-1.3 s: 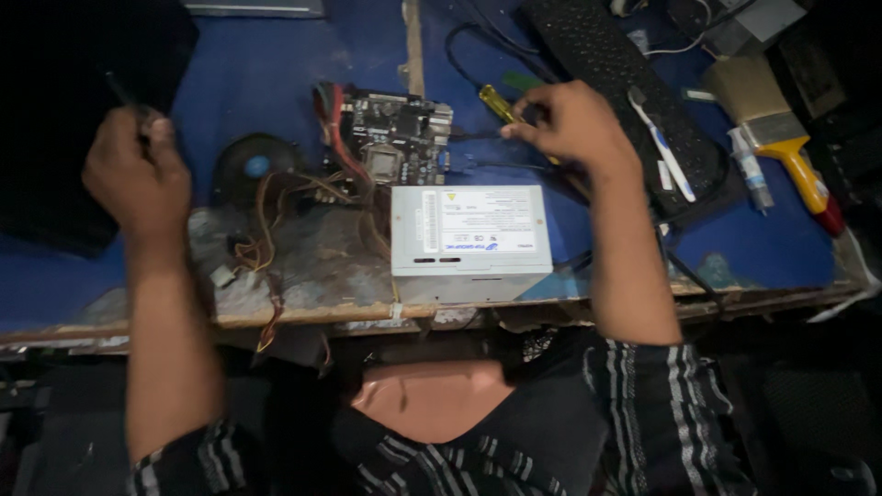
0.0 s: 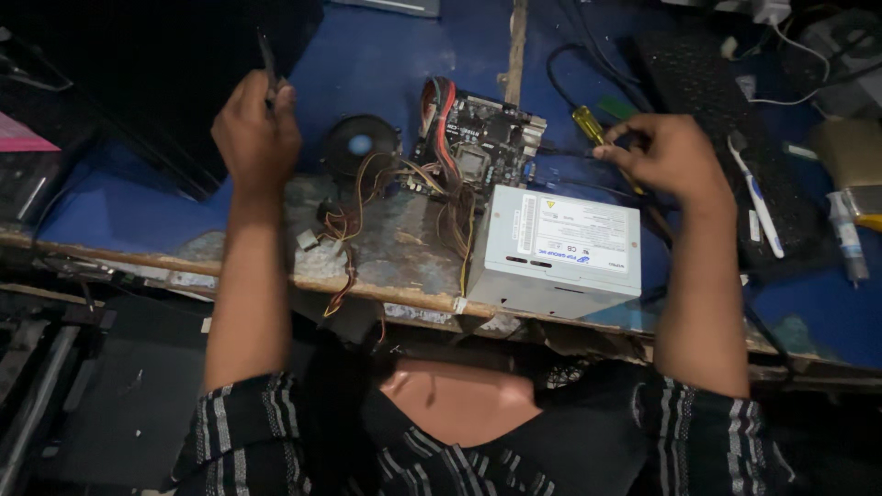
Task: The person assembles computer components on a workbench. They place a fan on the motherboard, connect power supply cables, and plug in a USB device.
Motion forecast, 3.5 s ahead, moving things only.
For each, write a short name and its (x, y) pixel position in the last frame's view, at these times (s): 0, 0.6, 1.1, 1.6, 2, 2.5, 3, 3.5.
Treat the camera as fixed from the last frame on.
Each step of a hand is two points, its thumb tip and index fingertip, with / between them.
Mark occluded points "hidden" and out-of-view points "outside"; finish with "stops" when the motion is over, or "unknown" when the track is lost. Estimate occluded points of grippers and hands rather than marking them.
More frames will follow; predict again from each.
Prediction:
metal tweezers: (270, 69) (269, 68) (268, 69) (269, 71) (270, 67) (291, 84) (316, 97) (319, 99)
left hand: (288, 88)/(278, 88) (288, 88)/(276, 99) (288, 90)/(274, 101) (286, 96)/(275, 105) (290, 89)/(280, 95) (320, 102)/(324, 99) (341, 119)/(346, 113) (341, 119)/(346, 115)

